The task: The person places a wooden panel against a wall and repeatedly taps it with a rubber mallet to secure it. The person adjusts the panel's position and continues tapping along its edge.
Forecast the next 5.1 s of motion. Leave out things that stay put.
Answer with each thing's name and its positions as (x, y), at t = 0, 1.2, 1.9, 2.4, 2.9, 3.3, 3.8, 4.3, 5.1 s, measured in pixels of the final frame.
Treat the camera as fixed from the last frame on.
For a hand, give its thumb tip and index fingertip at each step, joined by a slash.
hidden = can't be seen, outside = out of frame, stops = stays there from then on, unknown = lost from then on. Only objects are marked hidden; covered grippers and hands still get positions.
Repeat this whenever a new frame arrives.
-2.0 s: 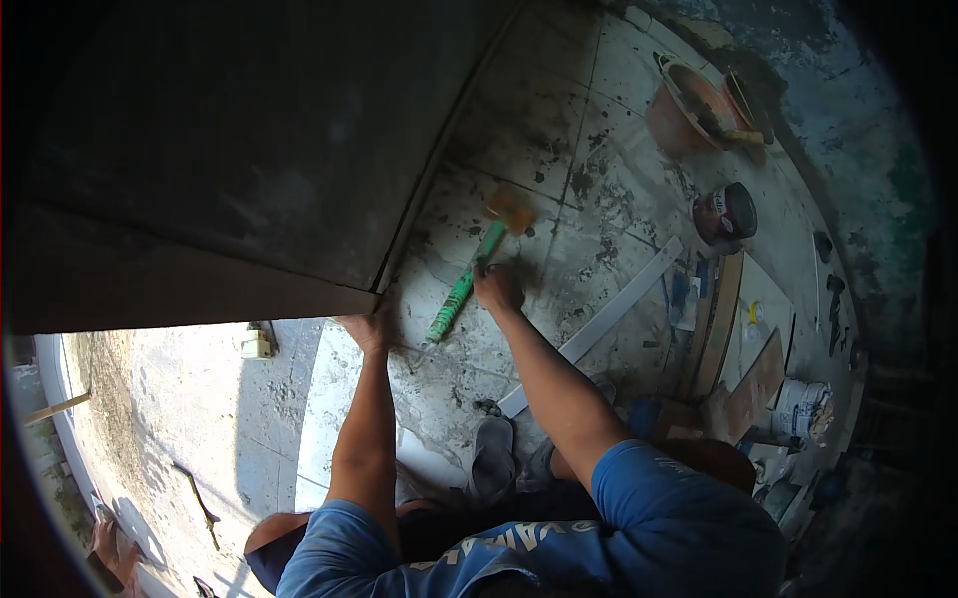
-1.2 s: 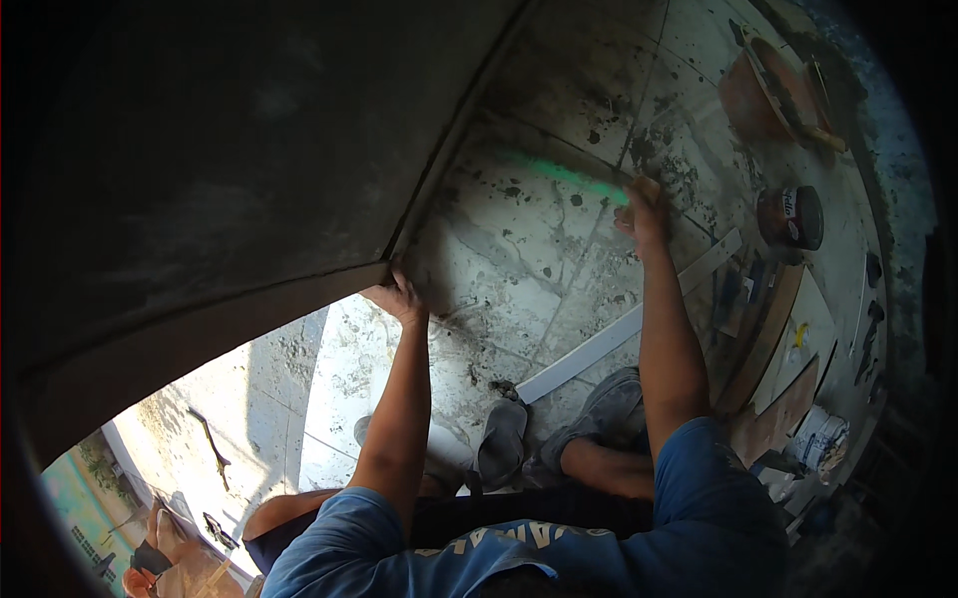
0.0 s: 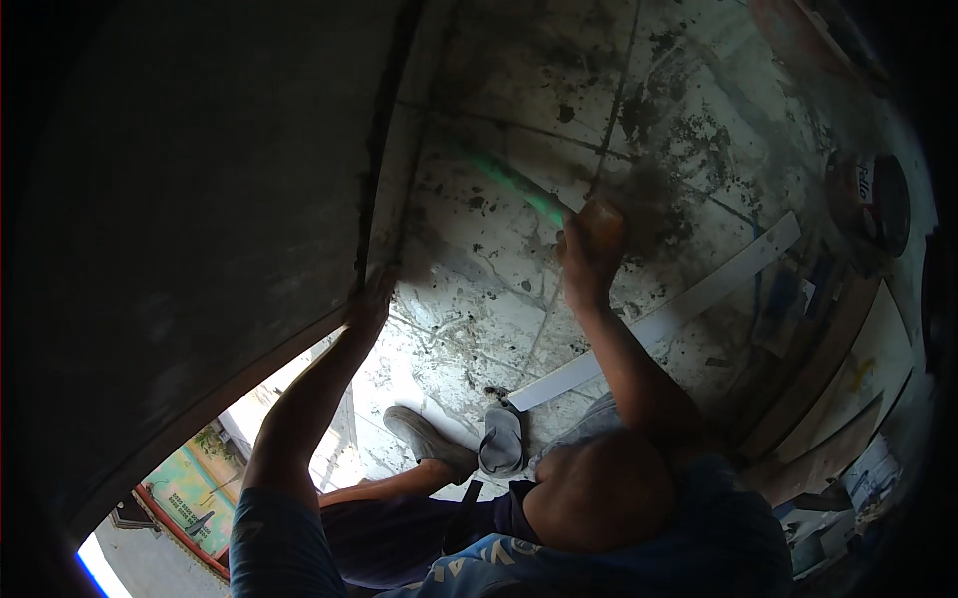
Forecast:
rubber mallet with green handle and amber head: (542, 200) (530, 195) (533, 203) (529, 211) (519, 230) (514, 240) (530, 235) (563, 249) (549, 272)
left hand: (381, 295)/(392, 273) (379, 301)/(391, 277) (377, 302)/(385, 279) (384, 298)/(392, 275) (387, 299)/(396, 275) (384, 295)/(394, 271) (384, 295)/(391, 269) (391, 312)/(394, 282) (393, 311)/(386, 287)
right hand: (568, 216)/(601, 204) (553, 207)/(582, 195) (562, 212)/(592, 199) (560, 219)/(588, 204) (548, 236)/(577, 220) (547, 251)/(569, 233) (576, 235)/(601, 217) (623, 250)/(654, 235) (612, 258)/(632, 242)

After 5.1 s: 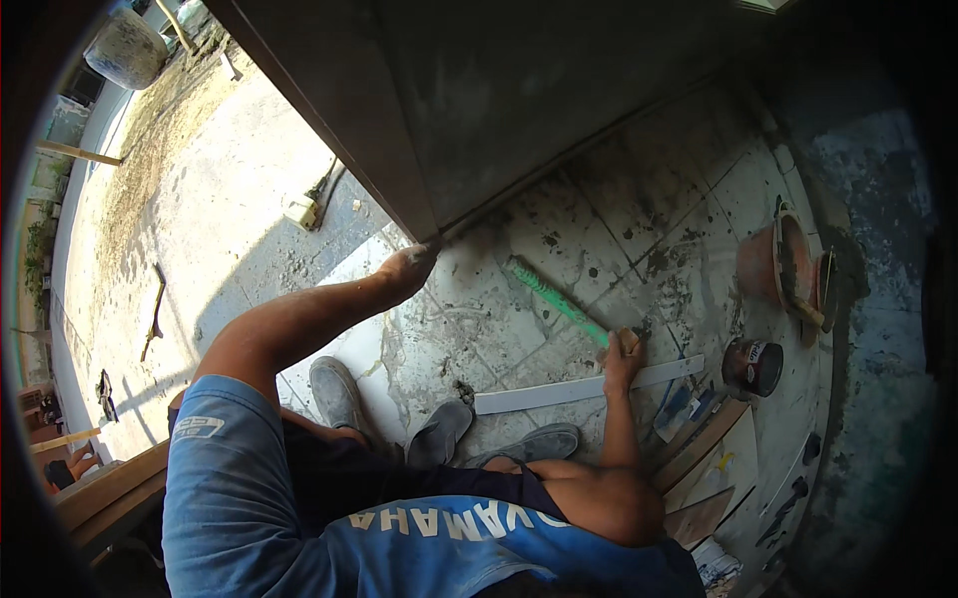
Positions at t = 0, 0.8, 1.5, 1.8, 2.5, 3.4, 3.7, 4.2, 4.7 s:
left hand: (417, 269)/(431, 247) (394, 221)/(404, 204) (402, 193)/(407, 181) (401, 191)/(406, 178) (363, 62)/(366, 49) (205, 39)/(155, 4) (181, 42)/(145, 8) (208, 12)/outside unknown
right hand: (614, 332)/(623, 332) (622, 263)/(644, 232) (639, 303)/(656, 281) (629, 295)/(647, 276) (604, 246)/(607, 234) (532, 185)/(536, 180) (507, 204)/(510, 198) (453, 246)/(455, 241) (520, 222)/(519, 232)

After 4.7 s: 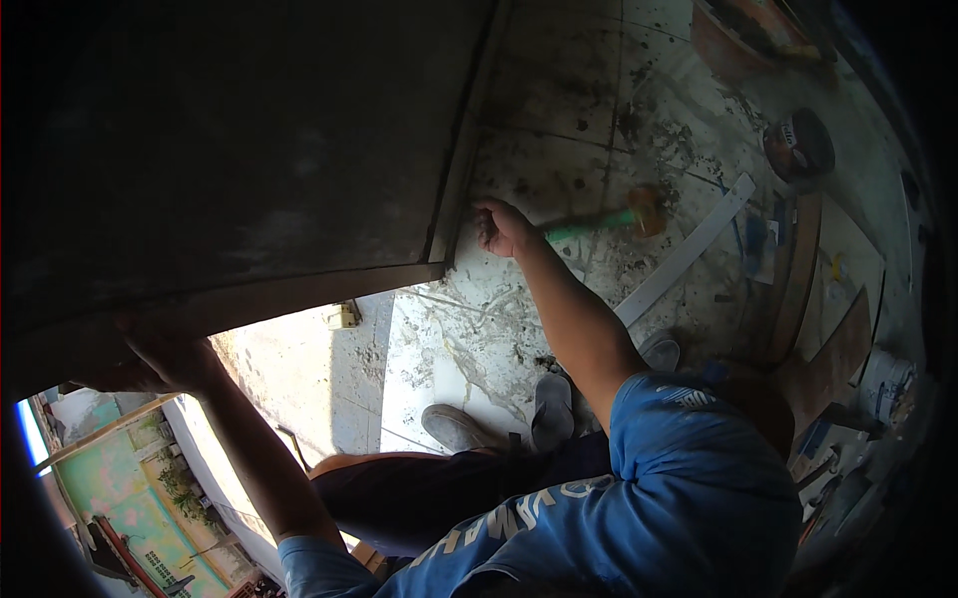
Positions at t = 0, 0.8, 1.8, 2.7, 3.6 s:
left hand: (139, 321)/(100, 334) (149, 327)/(106, 339) (151, 316)/(103, 346) (173, 347)/(152, 342) (171, 262)/(80, 335)
right hand: (473, 207)/(478, 215) (455, 128)/(448, 115) (451, 164)/(444, 150) (482, 178)/(494, 153) (468, 274)/(478, 262)

